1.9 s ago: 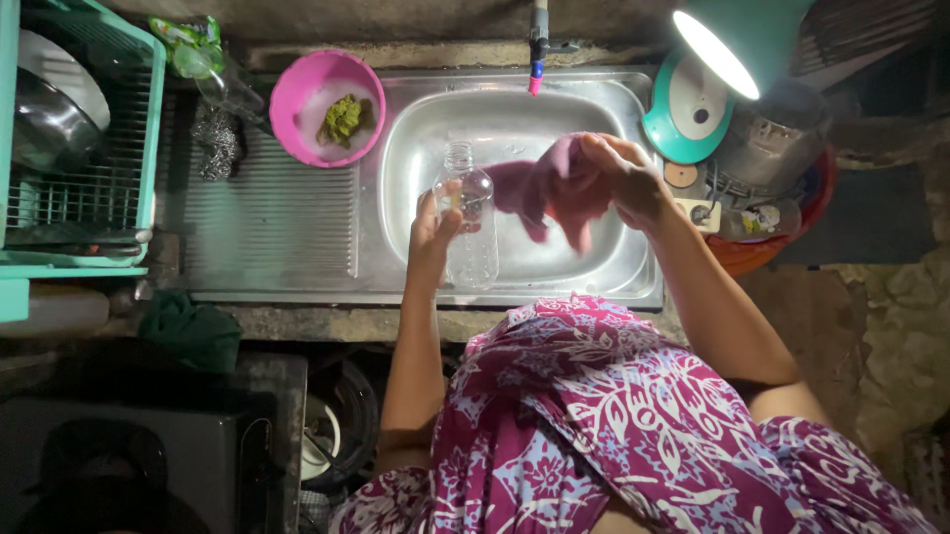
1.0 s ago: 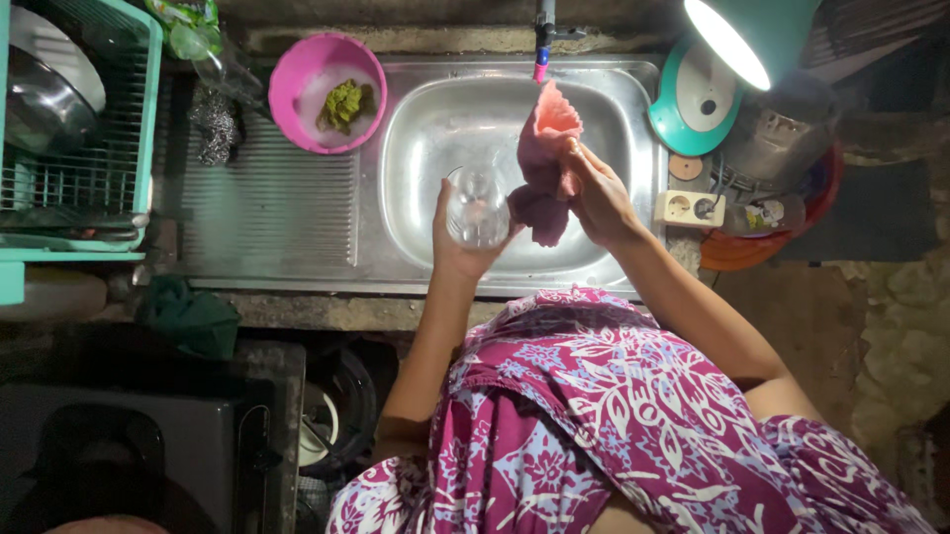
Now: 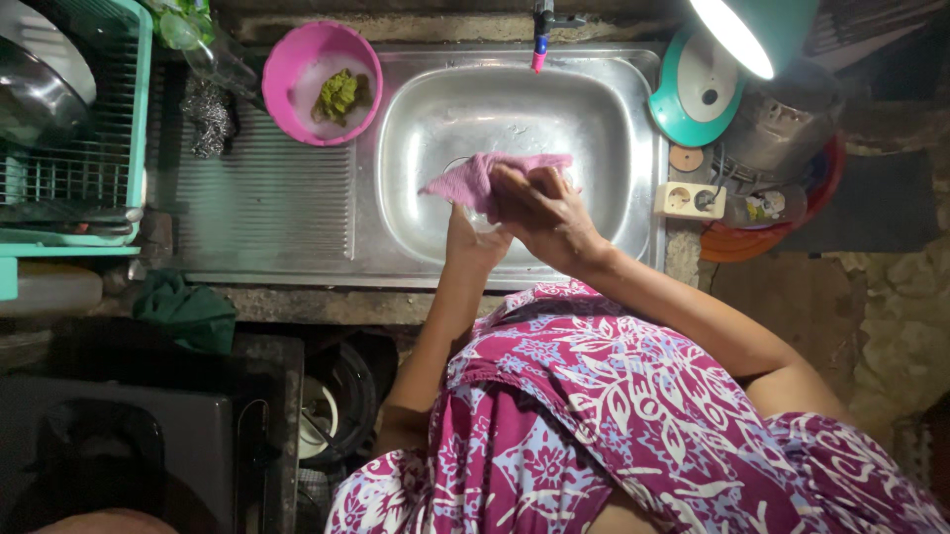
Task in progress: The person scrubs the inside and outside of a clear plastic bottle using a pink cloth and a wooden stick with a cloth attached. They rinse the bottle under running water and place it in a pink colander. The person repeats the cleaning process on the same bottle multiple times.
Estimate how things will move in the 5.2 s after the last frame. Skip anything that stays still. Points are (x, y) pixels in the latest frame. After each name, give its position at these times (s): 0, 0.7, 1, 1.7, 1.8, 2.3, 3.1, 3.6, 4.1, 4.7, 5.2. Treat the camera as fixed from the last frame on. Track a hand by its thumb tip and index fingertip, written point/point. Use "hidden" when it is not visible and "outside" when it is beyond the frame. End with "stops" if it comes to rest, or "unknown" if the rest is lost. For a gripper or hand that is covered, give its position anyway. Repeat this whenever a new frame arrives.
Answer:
clear plastic bottle: (479, 208) (484, 216) (486, 207) hidden hidden hidden hidden (484, 161) (478, 163) (512, 158) (512, 140)
pink cloth: (482, 179) (484, 194) (488, 170) (485, 194) (488, 196) (481, 190) (477, 172) (510, 136) (470, 149) (493, 91) (503, 93)
left hand: (460, 185)/(489, 178) (479, 182)/(501, 170) (464, 171)/(492, 161) (470, 171)/(497, 164) (479, 175)/(502, 161) (464, 161)/(491, 159) (468, 160)/(495, 150) (485, 165)/(458, 144) (473, 160)/(444, 142) (527, 190)/(478, 141) (526, 193)/(479, 151)
right hand: (508, 228)/(491, 193) (513, 229)/(490, 213) (505, 224)/(501, 194) (513, 223)/(486, 205) (513, 220)/(496, 196) (500, 216)/(485, 192) (496, 215)/(479, 184) (507, 202)/(520, 159) (495, 194)/(476, 150) (511, 114)/(495, 94) (521, 103)/(513, 100)

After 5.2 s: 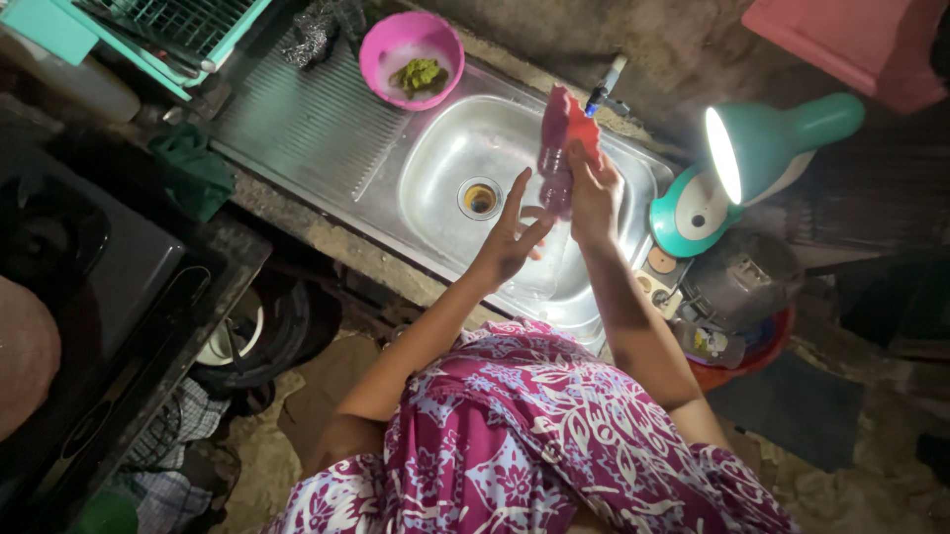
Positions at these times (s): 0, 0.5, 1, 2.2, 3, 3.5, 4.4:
clear plastic bottle: (557, 175) (517, 201) (542, 204) (571, 183) (569, 184) (564, 180) (548, 177)
pink cloth: (567, 133) (591, 237) (554, 265) (590, 243) (587, 241) (579, 241) (563, 260)
left hand: (552, 222)/(525, 171) (484, 164)/(481, 179) (505, 171)/(538, 192) (474, 234)/(490, 239) (477, 234)/(491, 240) (483, 234)/(495, 240) (500, 228)/(513, 230)
right hand: (579, 148)/(572, 143) (567, 214)/(592, 176) (530, 243)/(566, 170) (575, 204)/(624, 144) (572, 205)/(619, 145) (564, 203)/(613, 142) (551, 221)/(587, 157)

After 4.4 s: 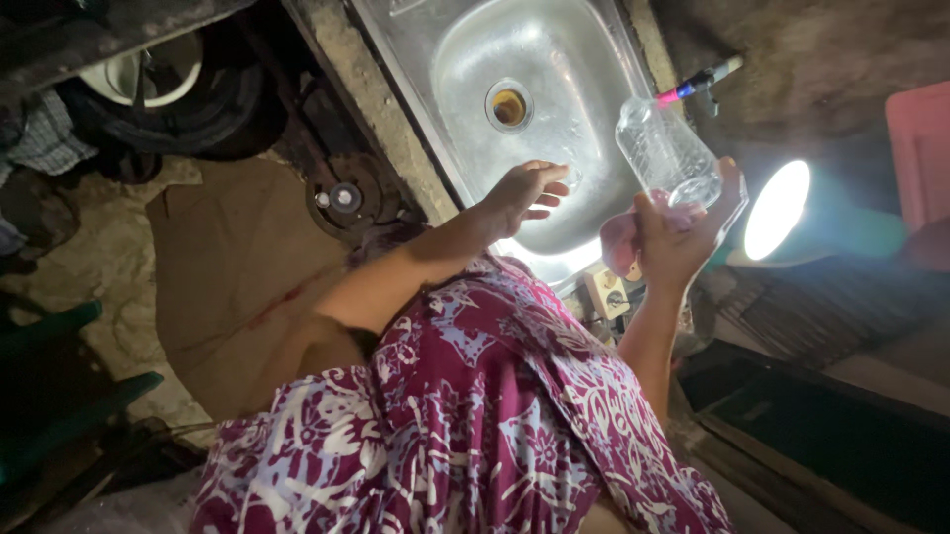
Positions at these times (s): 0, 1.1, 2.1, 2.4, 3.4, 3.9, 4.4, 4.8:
clear plastic bottle: (668, 156) (598, 75) outside hidden hidden hidden hidden hidden
pink cloth: (620, 242) (527, 183) outside outside outside outside outside outside
left hand: (561, 167)/(563, 174) (529, 185)/(524, 148) outside outside outside outside outside unknown
right hand: (636, 199)/(721, 164) (660, 143)/(632, 117) outside unknown

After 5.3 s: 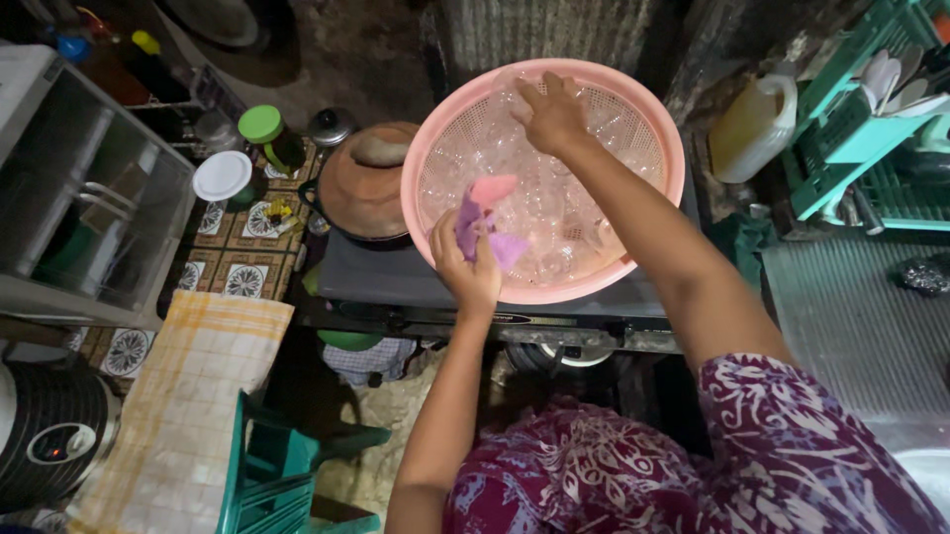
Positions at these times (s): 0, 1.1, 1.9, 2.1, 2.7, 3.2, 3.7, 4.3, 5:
pink cloth: (487, 220) (539, 207) outside outside outside outside outside outside outside
left hand: (482, 225)/(463, 212) (515, 194)/(516, 173) outside outside outside outside outside outside outside
right hand: (507, 113)/(513, 82) (559, 205)/(544, 149) outside outside outside outside outside outside outside

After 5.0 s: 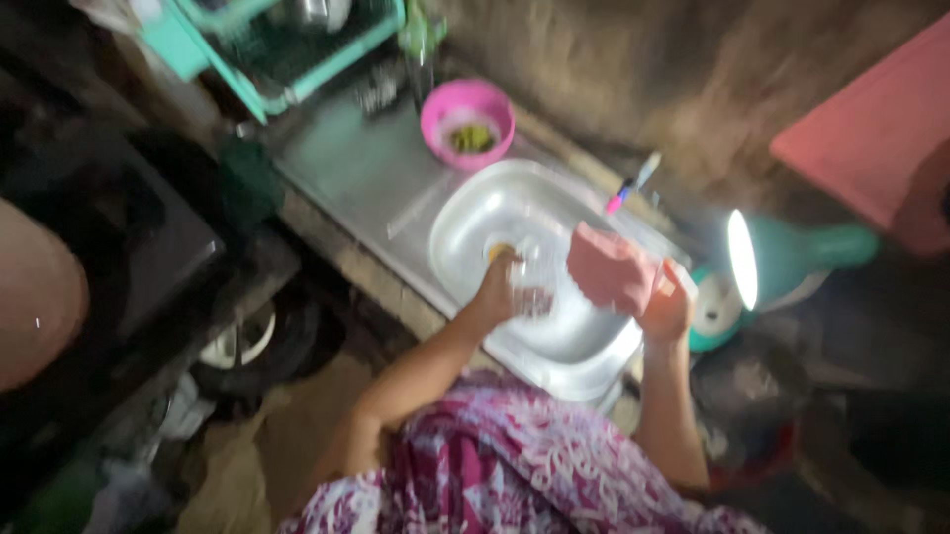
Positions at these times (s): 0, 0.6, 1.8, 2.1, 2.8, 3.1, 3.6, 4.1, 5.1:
pink cloth: (612, 271) (530, 293) (540, 313) (548, 282) (591, 256) (576, 254) (585, 258) (590, 254) (540, 306)
clear plastic bottle: (530, 277) (530, 271) (519, 270) (538, 275) (565, 309) (553, 299) (552, 309) (551, 302) (521, 261)
left hand: (522, 257)/(528, 261) (533, 251)/(530, 249) (529, 260)/(505, 254) (541, 276)/(528, 256) (543, 271)/(575, 286) (563, 306)/(540, 270) (556, 314)/(560, 289) (552, 295)/(542, 264) (515, 248)/(511, 249)
right hand: (673, 261)/(628, 253) (537, 299)/(535, 272) (554, 299)/(554, 291) (528, 285)/(571, 245) (587, 242)/(584, 241) (580, 236)/(571, 236) (589, 233)/(577, 232) (603, 227)/(592, 230) (555, 292)/(556, 262)

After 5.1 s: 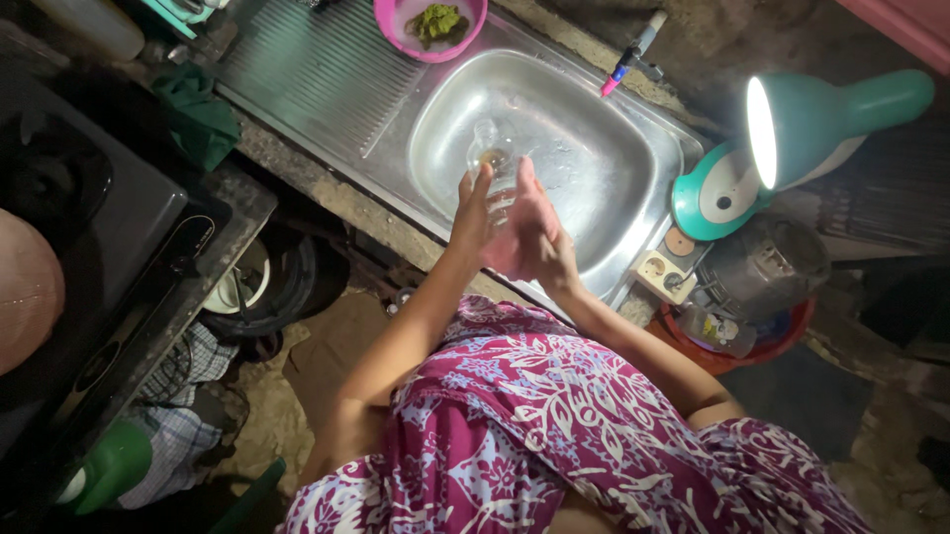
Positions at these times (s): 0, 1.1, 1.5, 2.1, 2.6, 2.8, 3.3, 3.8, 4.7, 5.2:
pink cloth: (521, 230) (560, 183) (559, 168) (515, 208) (508, 204) (503, 208) (515, 207) (534, 214) (548, 179) (555, 169)
clear plastic bottle: (496, 181) (546, 225) (531, 202) (501, 185) (488, 190) (485, 190) (493, 180) (464, 187) (543, 230) (534, 206)
left hand: (486, 167)/(484, 167) (519, 206)/(555, 213) (556, 223)/(519, 178) (493, 144)/(499, 159) (476, 149)/(516, 166) (468, 149)/(500, 164) (471, 153)/(489, 177) (459, 152)/(464, 172) (537, 203)/(544, 201) (555, 243)/(504, 175)
right hand: (534, 213)/(533, 178) (561, 151)/(526, 159) (568, 138)/(553, 144) (498, 223)/(524, 167) (509, 216)/(512, 183) (504, 226)/(505, 184) (499, 229)/(520, 184) (519, 221)/(527, 190) (548, 147)/(529, 148) (553, 146)/(539, 142)

